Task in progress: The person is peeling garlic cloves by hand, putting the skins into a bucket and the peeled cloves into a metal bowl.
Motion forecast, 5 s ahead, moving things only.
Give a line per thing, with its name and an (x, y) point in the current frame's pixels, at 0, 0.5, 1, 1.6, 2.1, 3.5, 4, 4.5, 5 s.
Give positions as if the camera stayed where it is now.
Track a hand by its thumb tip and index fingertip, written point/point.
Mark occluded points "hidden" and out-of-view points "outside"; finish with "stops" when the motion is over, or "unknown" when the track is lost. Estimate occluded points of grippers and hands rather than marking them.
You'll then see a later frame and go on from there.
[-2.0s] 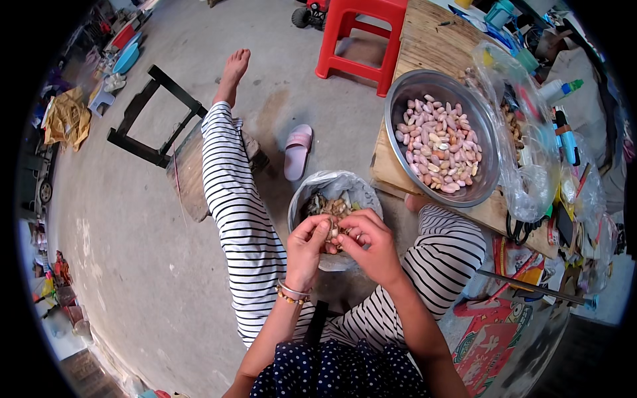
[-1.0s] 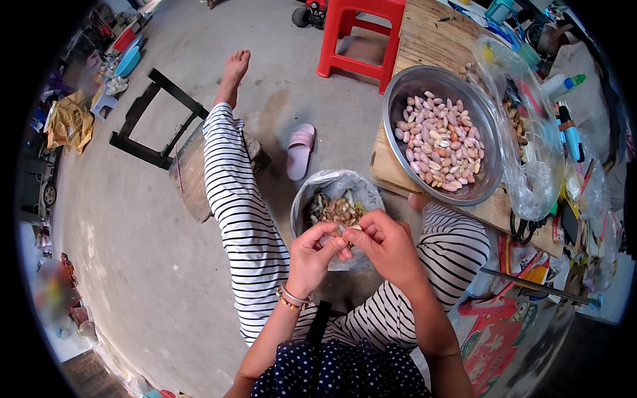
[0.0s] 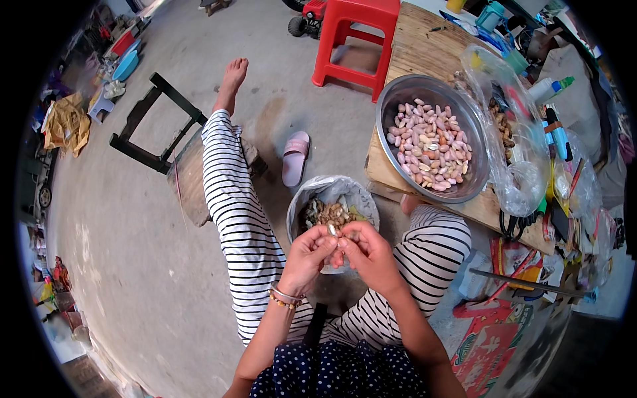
peanut pod: (333, 231) (304, 227) (288, 223) (284, 222) hidden hidden hidden hidden hidden
handful of unshelled peanuts: hidden hidden hidden hidden hidden (508, 123) (498, 166) (397, 207) (323, 235)
left hand: (333, 238)/(339, 238) (302, 231)/(309, 226) (284, 226)/(287, 228) (292, 228)/(293, 230) (324, 251)/(318, 229) (342, 247)/(337, 233) (337, 229)/(357, 225) (332, 213)/(355, 213) (308, 212)/(330, 203)
right hand: (342, 241)/(343, 232) (309, 234)/(316, 234) (299, 232)/(307, 232) (375, 229)/(391, 222) (518, 139)/(521, 133) (501, 118)/(501, 111) (495, 157)/(492, 128) (340, 250)/(332, 235) (350, 234)/(347, 223)

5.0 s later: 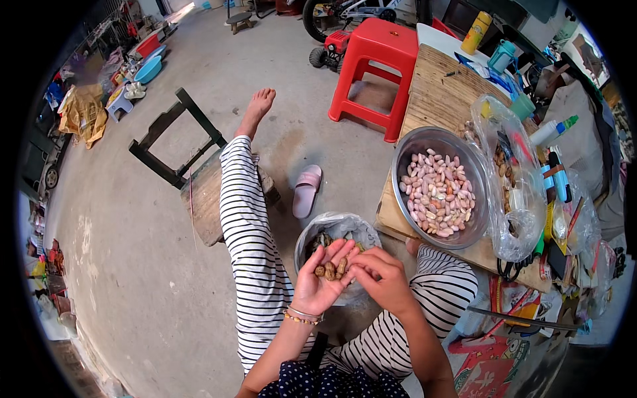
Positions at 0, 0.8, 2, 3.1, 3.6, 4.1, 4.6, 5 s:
handful of unshelled peanuts: (331, 270) (332, 280) (327, 273) hidden hidden (321, 280) hidden hidden
left hand: (319, 248)/(341, 241) (337, 262)/(345, 258) (348, 267)/(346, 266) (338, 268)/(340, 268) (328, 262)/(329, 267) (326, 262)/(329, 266) (335, 262)/(337, 260) (342, 269)/(342, 267)
right hand: (357, 271)/(356, 261) (352, 266)/(356, 259) (350, 262)/(350, 261) (346, 263)/(348, 270) (338, 275)/(339, 259) (353, 261)/(347, 257) (353, 260)/(349, 257) (347, 267)/(348, 264)

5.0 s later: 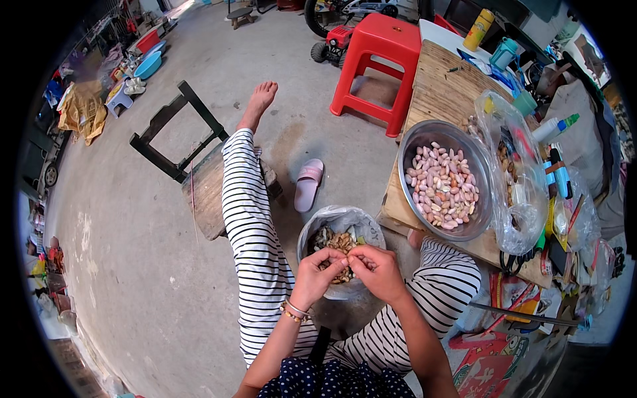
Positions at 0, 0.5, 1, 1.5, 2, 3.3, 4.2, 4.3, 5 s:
left hand: (346, 261)/(347, 260) (346, 264)/(345, 259) (346, 261)/(344, 258) (336, 251)/(340, 254) (330, 251)/(335, 253) (325, 249)/(331, 252) (334, 255)/(338, 254) stops

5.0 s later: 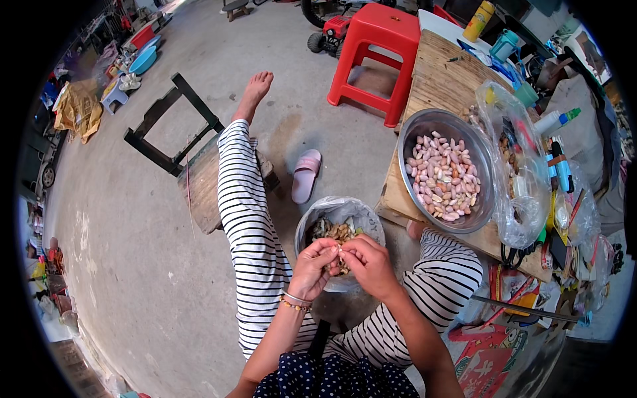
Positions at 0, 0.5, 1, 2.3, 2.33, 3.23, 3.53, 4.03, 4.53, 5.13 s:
peanut pod: (339, 248) (338, 250) (354, 256) hidden hidden hidden hidden hidden hidden hidden
left hand: (334, 246)/(336, 245) (332, 245)/(335, 246) (345, 250)/(345, 251) (321, 235)/(341, 234) (321, 236)/(339, 235) (341, 250)/(341, 245) (346, 254)/(346, 247) (330, 244)/(339, 244) stops
right hand: (344, 252)/(346, 250) (343, 258)/(348, 255) (360, 259)/(364, 256) (336, 263)/(339, 249) (339, 259)/(342, 247) (348, 251)/(345, 250) (350, 247)/(344, 252) (352, 249)/(347, 255) (348, 249)/(351, 251) (362, 252)/(363, 249)

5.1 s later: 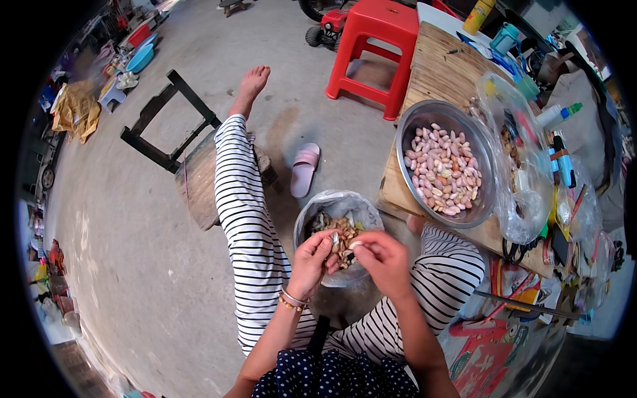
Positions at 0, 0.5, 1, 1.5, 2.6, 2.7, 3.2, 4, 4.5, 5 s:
left hand: (328, 239)/(340, 235) (324, 236)/(338, 240) (335, 243)/(342, 242) (326, 240)/(339, 242) (323, 239)/(333, 238) (327, 239)/(335, 236) (304, 231)/(332, 228) (338, 248)/(340, 241) (346, 252)/(347, 245) (327, 242)/(339, 237)
right hand: (359, 247)/(360, 244) (393, 252)/(405, 245) (342, 251)/(345, 253) (344, 248)/(342, 251) (450, 220)/(455, 208) (486, 193)/(490, 177) (352, 255)/(351, 237) (345, 250)/(348, 238) (350, 245)/(347, 247) (354, 242)/(352, 242)

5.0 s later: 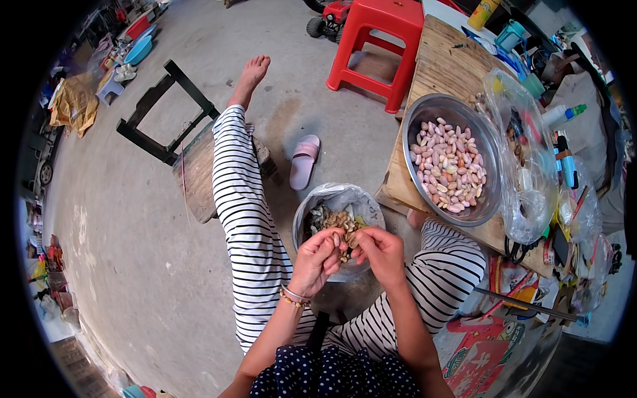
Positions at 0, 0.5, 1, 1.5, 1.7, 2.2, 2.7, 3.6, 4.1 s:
left hand: (328, 237)/(341, 232) (329, 240)/(344, 233) (326, 239)/(338, 230) (343, 243)/(348, 227) (351, 246)/(351, 238) (347, 242)/(349, 242) (348, 242)/(349, 241) (343, 241)/(348, 243) (347, 246)/(349, 248)
right hand: (356, 237)/(354, 236) (342, 249)/(349, 242) (379, 257)/(382, 249) (372, 248)/(378, 241) (360, 248)/(365, 241) (361, 248)/(363, 241) (357, 250)/(359, 246) stops

